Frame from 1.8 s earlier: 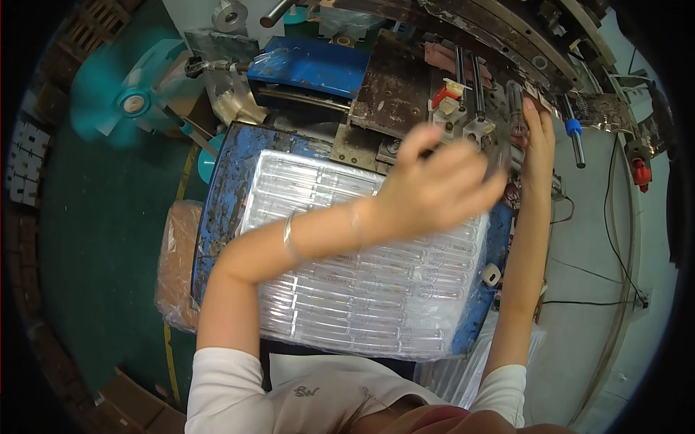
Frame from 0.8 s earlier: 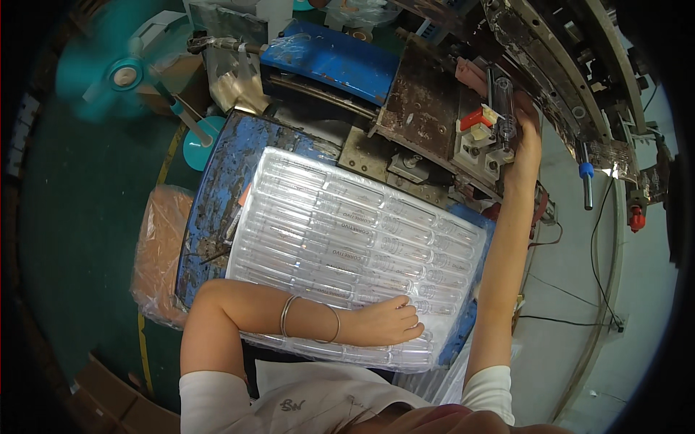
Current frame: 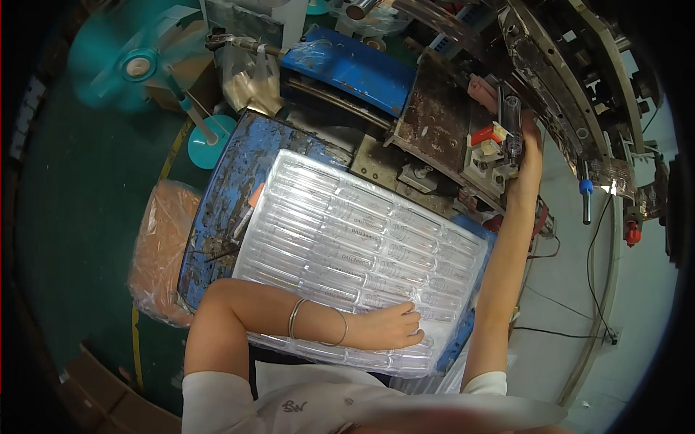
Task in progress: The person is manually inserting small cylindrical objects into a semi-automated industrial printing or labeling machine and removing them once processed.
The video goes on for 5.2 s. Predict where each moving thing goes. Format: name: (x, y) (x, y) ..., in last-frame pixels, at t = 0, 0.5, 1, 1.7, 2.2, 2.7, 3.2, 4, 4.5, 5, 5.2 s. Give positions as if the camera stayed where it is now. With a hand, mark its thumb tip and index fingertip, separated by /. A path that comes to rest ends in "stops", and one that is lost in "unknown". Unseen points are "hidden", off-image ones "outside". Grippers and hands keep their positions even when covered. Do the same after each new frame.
clear plastic tube: (511, 125) (514, 148) (514, 148) (514, 148) (529, 147) (470, 334) hidden hidden hidden hidden hidden
clear plastic tube: hidden hidden hidden (507, 313) (551, 238) (547, 170) (518, 133) (515, 132) (518, 132) (518, 139) (520, 147)
left hand: (402, 338)/(417, 331) (403, 337)/(409, 333) (414, 347)/(428, 334) (472, 297)/(484, 245) (509, 178)/(528, 153) (438, 348)/(455, 343) (403, 358)/(417, 355) (399, 349)/(420, 345) (402, 350)/(422, 345) (399, 359)/(419, 347) (400, 346)/(415, 338)
right hand: (530, 125)/(522, 112) (540, 187)/(536, 174) (543, 288)/(541, 269) (475, 283)/(463, 258) (544, 222)/(538, 205) (537, 140)/(528, 135) (526, 121)/(517, 114) (524, 124)/(517, 111) (525, 128)/(516, 114) (533, 138)/(523, 123) (546, 191)/(543, 173)

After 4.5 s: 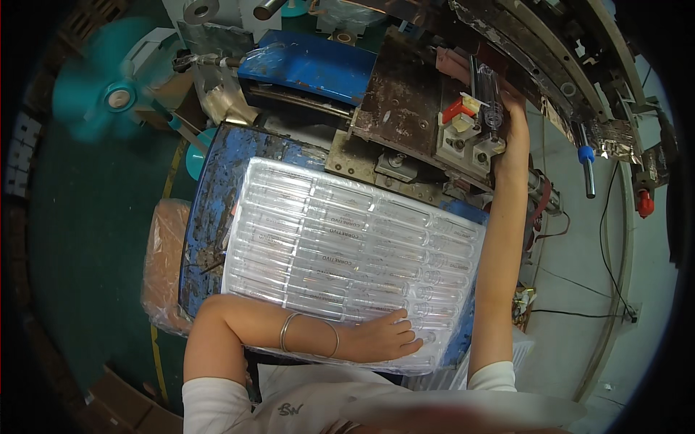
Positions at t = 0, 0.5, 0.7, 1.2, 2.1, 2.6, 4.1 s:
clear plastic tube: (490, 98) (490, 105) (494, 114) (494, 114) (494, 114) (506, 111) hidden
clear plastic tube: hidden hidden hidden hidden (473, 277) (527, 191) (488, 102)
left hand: (402, 347)/(422, 341) (400, 357)/(420, 343) (400, 342)/(415, 333) (406, 350)/(423, 339) (446, 300)/(452, 271) (495, 149)/(503, 124) (410, 354)/(409, 335)
right hand: (507, 96)/(497, 82) (517, 105)/(505, 91) (540, 163)/(535, 143) (556, 280)/(562, 254) (470, 301)/(456, 261) (542, 190)/(539, 172) (502, 85)/(493, 81)

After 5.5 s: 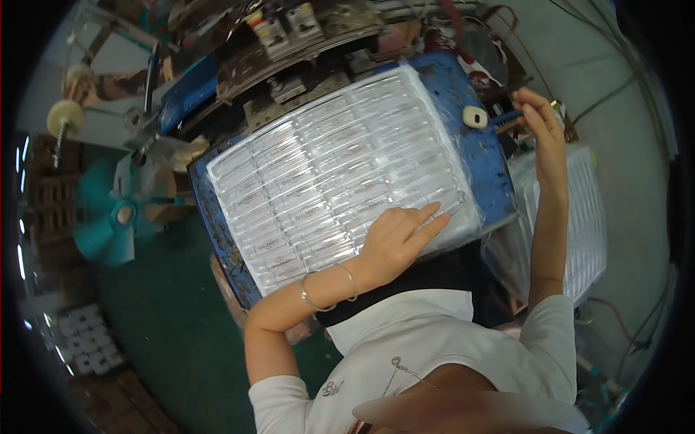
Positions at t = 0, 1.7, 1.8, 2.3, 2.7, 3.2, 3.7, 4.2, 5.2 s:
clear plastic tube: hidden (376, 33) (411, 72) (438, 235) hidden hidden hidden hidden hidden
left hand: (429, 233)/(443, 218) (366, 72)/(381, 48) (389, 120)/(412, 99) (423, 261)/(445, 244) (418, 264)/(436, 248) (489, 224)/(512, 208) (529, 200)/(524, 179) (533, 182)/(522, 180) (527, 192)/(521, 192)
right hand: (528, 107)/(518, 94) (499, 181)/(493, 172) (499, 180)/(492, 171) (504, 191)/(496, 182) (514, 201)/(507, 190) (601, 264)/(600, 257) (585, 282)/(586, 279) (596, 276)/(587, 269) (591, 268)/(588, 263)

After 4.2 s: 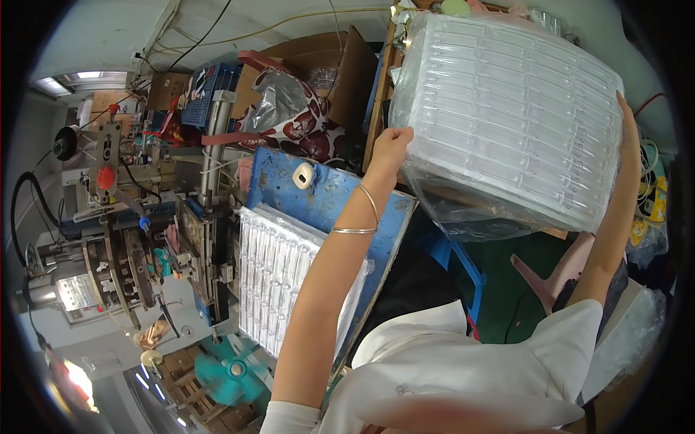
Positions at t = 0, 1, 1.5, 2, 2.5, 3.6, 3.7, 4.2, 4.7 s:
plastic-wrapped white tray of clear tubes: (513, 119) (501, 140) (459, 143) (294, 296) (298, 293) (296, 294) (296, 293) (300, 287) (307, 283)
left hand: (414, 129)/(412, 135) (392, 169)/(397, 168) (335, 255)/(343, 237) (280, 381)/(274, 367) (317, 372)/(312, 364) (299, 375)/(296, 361) (287, 375)/(288, 359) (278, 359)/(289, 340) (284, 350)/(295, 334)
right hand: (616, 94)/(602, 97) (599, 99)/(593, 93) (585, 63)/(586, 56) (285, 146)/(286, 134) (254, 193)/(262, 183) (270, 176)/(287, 165) (281, 179)/(298, 171) (311, 208)/(317, 214) (330, 194)/(332, 202)

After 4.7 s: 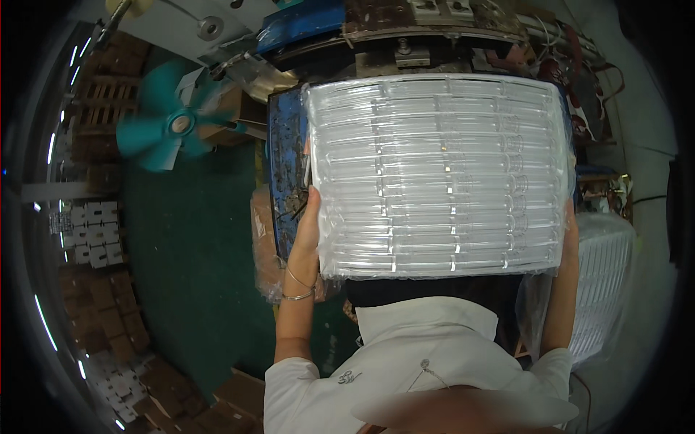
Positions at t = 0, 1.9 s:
plastic-wrapped white tray of clear tubes: (438, 176) (400, 160)
left hand: (310, 189)/(333, 183) (403, 139)/(388, 101)
right hand: (567, 199)/(545, 190) (507, 33)/(491, 20)

